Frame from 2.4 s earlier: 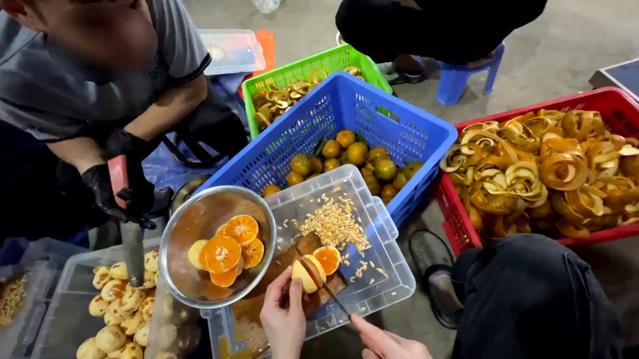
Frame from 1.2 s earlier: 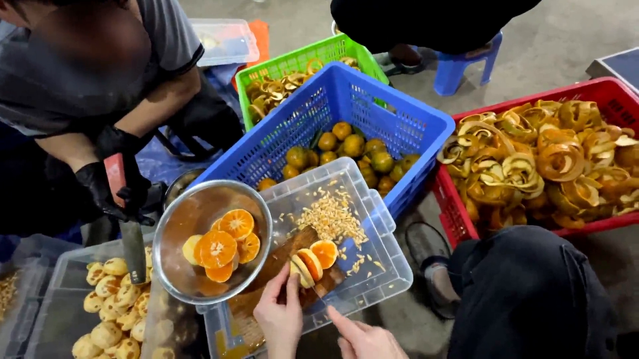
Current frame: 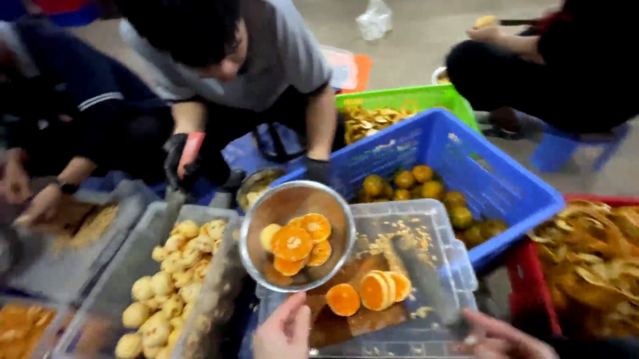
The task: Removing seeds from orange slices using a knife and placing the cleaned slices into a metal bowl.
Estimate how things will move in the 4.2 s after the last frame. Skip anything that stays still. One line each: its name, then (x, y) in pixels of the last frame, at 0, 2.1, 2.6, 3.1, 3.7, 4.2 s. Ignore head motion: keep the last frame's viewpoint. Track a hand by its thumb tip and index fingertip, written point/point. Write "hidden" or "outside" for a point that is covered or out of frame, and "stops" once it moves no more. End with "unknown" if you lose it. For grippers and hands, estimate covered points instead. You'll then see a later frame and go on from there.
knife with reddish handle: (431, 284) (471, 251) (481, 246) (487, 250) (409, 211) (408, 207)
round orange slice: (342, 299) (342, 299) (342, 299) (355, 308) (407, 263) (401, 260)
right hand: (488, 346)/(475, 305) (516, 294)/(496, 266) (527, 298)/(505, 266) (536, 308)/(512, 272) (430, 257)/(430, 234) (423, 257)/(426, 232)

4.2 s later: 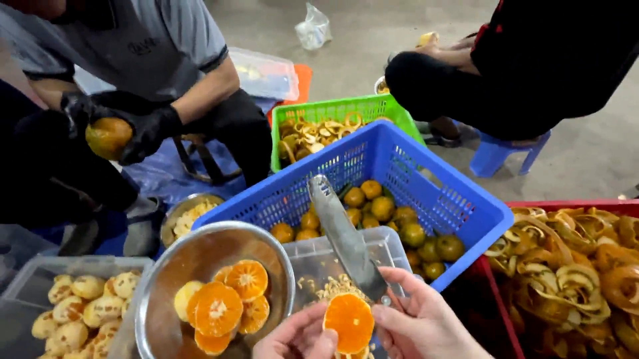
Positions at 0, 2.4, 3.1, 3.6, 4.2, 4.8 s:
knife with reddish handle: (352, 247) (327, 277) (366, 241) (335, 270) (380, 244) (377, 246)
round orange slice: (348, 323) (318, 276) (298, 266) (284, 260) (188, 226) (186, 228)
left hand: (338, 330)/(330, 307) (309, 284)/(303, 273) (283, 277)/(283, 266) (267, 268)/(270, 259) (184, 246)/(183, 234) (185, 244)/(183, 235)
right hand: (374, 312)/(376, 276) (360, 315)/(367, 309) (396, 291)/(385, 263) (378, 309)/(361, 282) (410, 285)/(397, 261) (408, 286)/(395, 264)

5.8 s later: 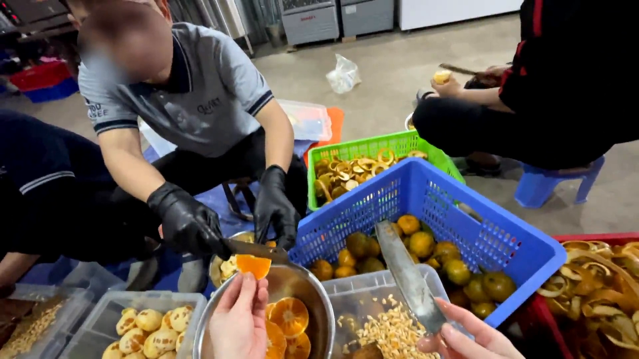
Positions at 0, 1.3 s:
round orange slice: (254, 266) (254, 250)
left hand: (252, 276)/(248, 271) (254, 264)/(252, 254)

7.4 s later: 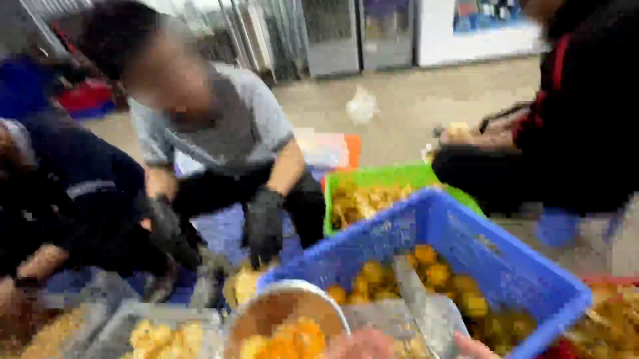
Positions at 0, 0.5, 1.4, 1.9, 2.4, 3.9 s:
knife with reddish handle: hidden (443, 320) (463, 331) (455, 327) (448, 331) outside
left hand: (346, 342)/(352, 313) outside outside outside outside outside/(403, 346)

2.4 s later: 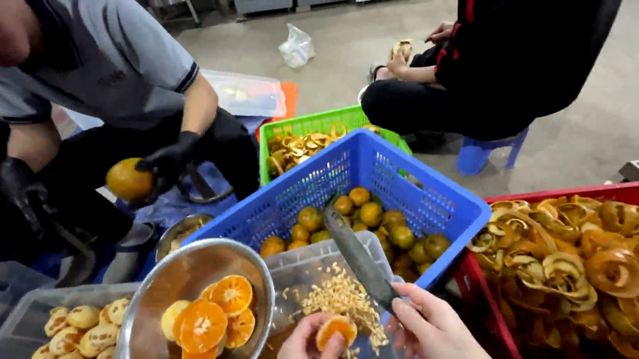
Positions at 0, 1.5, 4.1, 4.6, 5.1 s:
knife with reddish handle: (363, 265) (319, 299) hidden hidden hidden
small orange end slice: (336, 333) (317, 319) (197, 278) stops
round orange slice: hidden hidden (272, 318) (298, 299) (306, 308)
left hand: (340, 336)/(337, 322) (317, 303)/(322, 286) (292, 336)/(276, 297) (309, 303)/(290, 284) (299, 307)/(312, 302)
right hand: (396, 300)/(383, 289) (367, 329)/(355, 289) (376, 324)/(364, 284) unknown

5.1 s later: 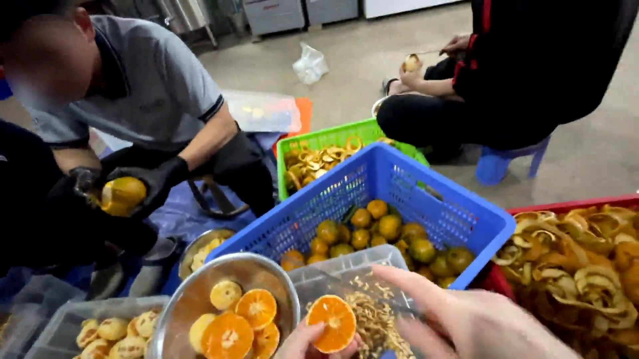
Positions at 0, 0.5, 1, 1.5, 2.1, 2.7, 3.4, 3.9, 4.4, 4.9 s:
knife with reddish handle: hidden (376, 277) (376, 294) (378, 289) (388, 294) (397, 309) (403, 311) (406, 307) (403, 311) (404, 305)
round orange slice: (330, 323) (338, 332) outside outside hidden hidden hidden hidden hidden hidden
round orange slice: hidden hidden hidden hidden (345, 323) (334, 314) (339, 315) (340, 313) (346, 316) (348, 316)
left hand: (323, 322)/(336, 316) (335, 335)/(333, 310) outside outside/(338, 358) (347, 314)/(338, 301) (337, 309)/(325, 294) (340, 312)/(328, 291) (344, 315)/(337, 298) (345, 316)/(334, 289) (346, 317)/(336, 289)
right hand: (402, 277)/(387, 250) (405, 301)/(393, 303) (407, 322)/(393, 287) (415, 322)/(402, 317) (392, 303)/(381, 303) (406, 315)/(394, 289) (409, 314)/(405, 300) (415, 316)/(412, 302) (403, 318)/(409, 308) (403, 312)/(413, 304)

